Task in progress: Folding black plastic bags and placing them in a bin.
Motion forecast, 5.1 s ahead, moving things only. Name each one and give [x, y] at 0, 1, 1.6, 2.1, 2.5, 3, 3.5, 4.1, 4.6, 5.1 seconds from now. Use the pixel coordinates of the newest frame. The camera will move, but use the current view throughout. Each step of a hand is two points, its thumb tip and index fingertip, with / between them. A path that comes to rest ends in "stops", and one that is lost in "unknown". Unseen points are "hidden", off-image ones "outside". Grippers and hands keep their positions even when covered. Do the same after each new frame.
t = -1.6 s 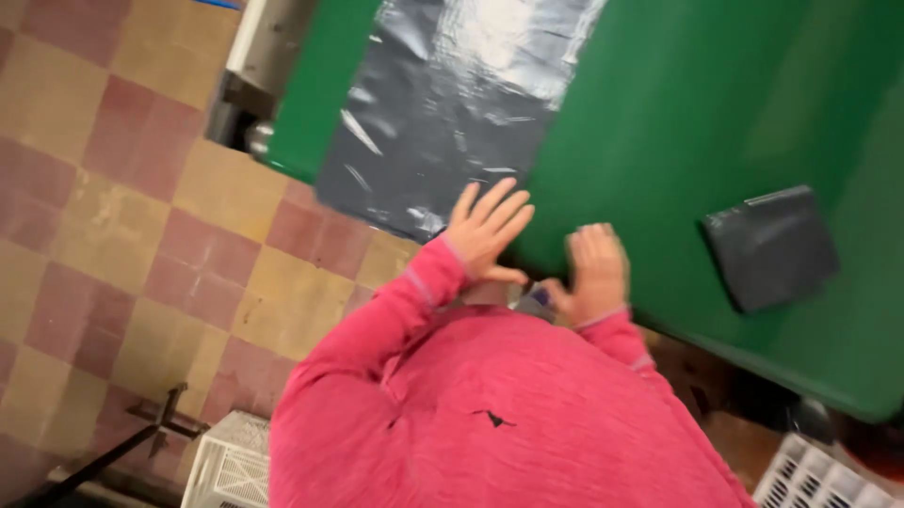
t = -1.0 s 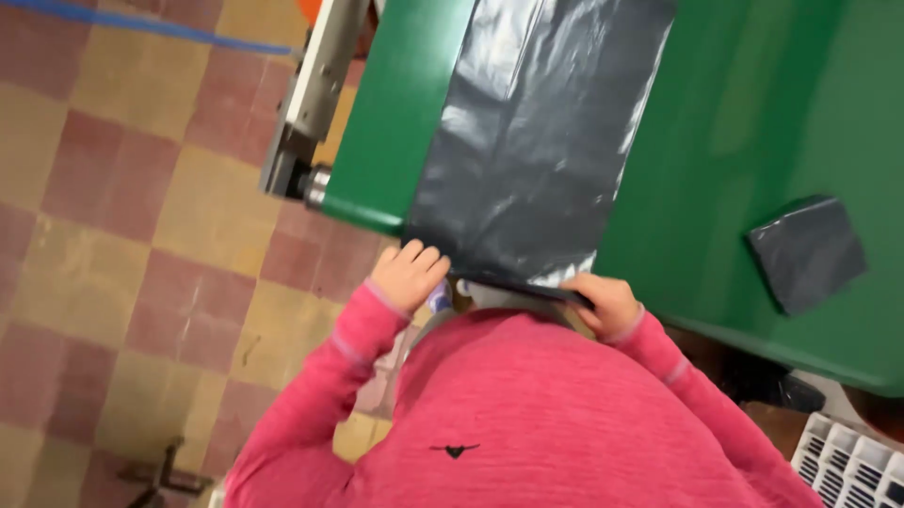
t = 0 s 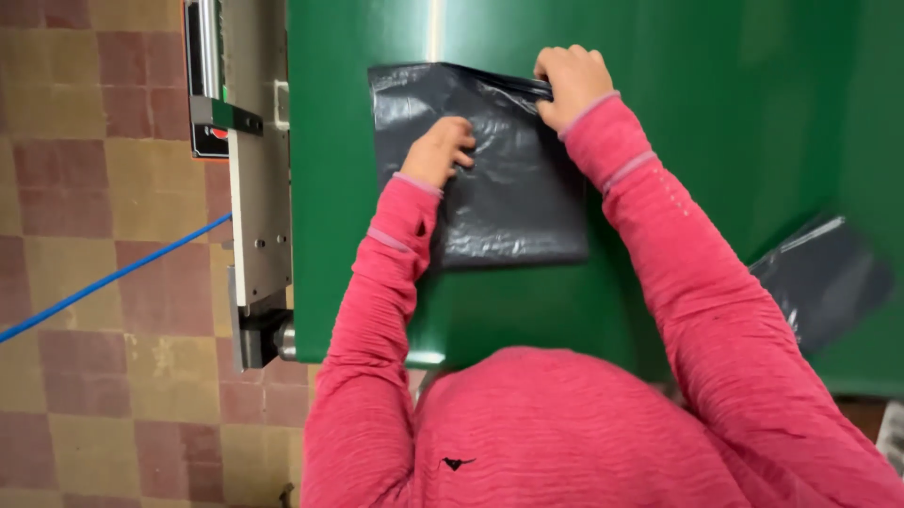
black plastic bag: [483, 167] [486, 203] [506, 242] [692, 236] [883, 185] [848, 191] outside hidden hidden hidden
folded black plastic bag: [826, 282] [826, 282] [826, 282] [826, 282] [805, 229] [810, 203] outside hidden hidden hidden
black plastic bag: hidden hidden hidden hidden hidden hidden hidden outside outside [563, 115]
left hand: [471, 137]/[463, 123] [434, 268]/[424, 267] [474, 226]/[446, 225] [657, 247]/[648, 236] [878, 145]/[846, 137] [838, 160]/[812, 140] outside [823, 339]/[838, 313] [586, 245]/[575, 211] [549, 208]/[554, 186]
right hand: [545, 102]/[546, 84] [469, 287]/[452, 254] [530, 262]/[520, 245] [705, 252]/[717, 236] outside [877, 221]/outside outside outside [644, 283]/[663, 237] [697, 238]/[671, 223]

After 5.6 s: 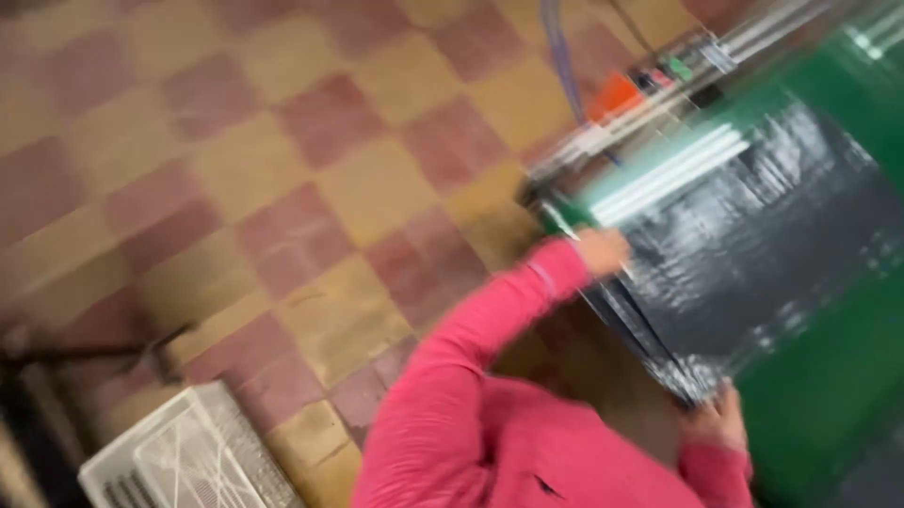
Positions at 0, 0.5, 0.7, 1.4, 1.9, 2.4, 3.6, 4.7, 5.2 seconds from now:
black plastic bag: [742, 247] [771, 278] [770, 275] [858, 275] [749, 243] [805, 228] [805, 297] outside outside
black plastic bag: [873, 477] [873, 477] [873, 477] [873, 477] [873, 477] [873, 477] [873, 477] [903, 373] [810, 333]
left hand: [616, 259]/[619, 256] [633, 263]/[662, 258] [627, 265]/[636, 265] [613, 301]/[635, 288] [683, 149]/[679, 138] [705, 172]/[692, 185] [726, 240]/[690, 259] [843, 438]/[858, 435] [840, 233]/[825, 218]
right hand: [732, 378]/[707, 370] [706, 366]/[722, 368] [708, 350]/[737, 355] [748, 430]/[724, 415] [811, 261]/[796, 265] [799, 225]/[813, 217] [689, 322]/[685, 317] outside outside

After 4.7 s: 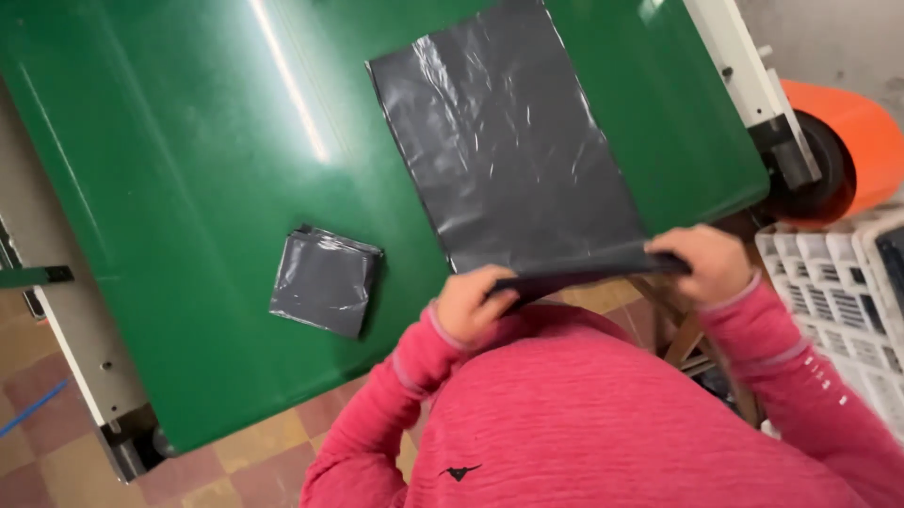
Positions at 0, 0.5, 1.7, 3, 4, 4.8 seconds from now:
black plastic bag: [326, 282] [326, 282] [326, 282] [314, 337] [690, 376] outside
black plastic bag: [508, 155] [483, 167] [536, 154] [379, 252] [644, 302] outside
left hand: [507, 288]/[510, 271] [380, 126]/[367, 126] [500, 235]/[494, 231] [345, 257]/[314, 240] [475, 349]/[463, 331] [451, 423]/[446, 411]
right hand: [659, 255]/[649, 235] [491, 73]/[491, 53] [529, 241]/[511, 208] [399, 287]/[418, 242] [698, 344]/[719, 339] outside

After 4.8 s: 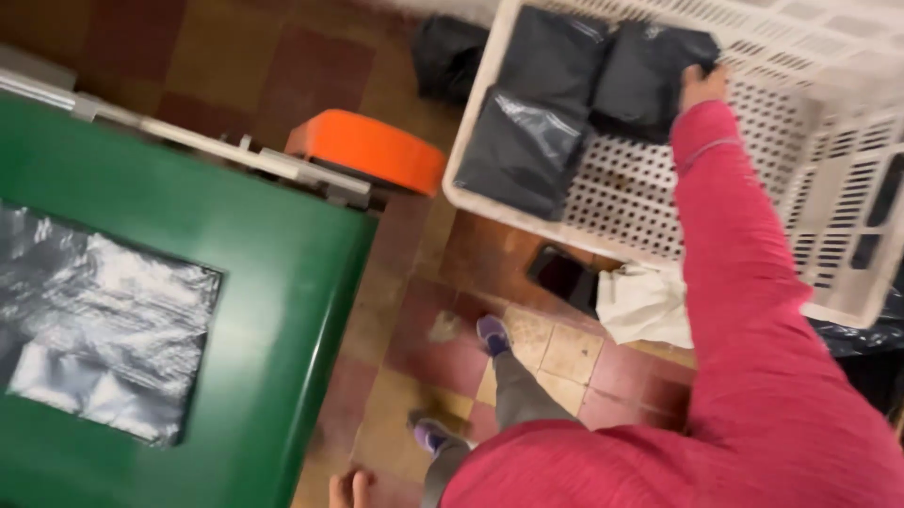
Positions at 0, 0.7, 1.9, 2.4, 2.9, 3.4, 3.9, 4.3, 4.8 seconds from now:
black plastic bag: [92, 322] [222, 312] [253, 351] [236, 381] [223, 364] [273, 345] [261, 415] [304, 408] [304, 408]
left hand: [367, 494]/[359, 487] [306, 461]/[299, 455] [99, 413]/[42, 440] [138, 492]/[175, 422] [231, 438]/[218, 435] [196, 373]/[246, 388] [203, 457]/[182, 461] outside outside
right hand: [693, 64]/[723, 53] [364, 388]/[327, 379] [194, 298]/[175, 275] [271, 360]/[257, 370] [288, 362]/[244, 358] [340, 358]/[328, 352] [339, 399]/[338, 377] outside outside

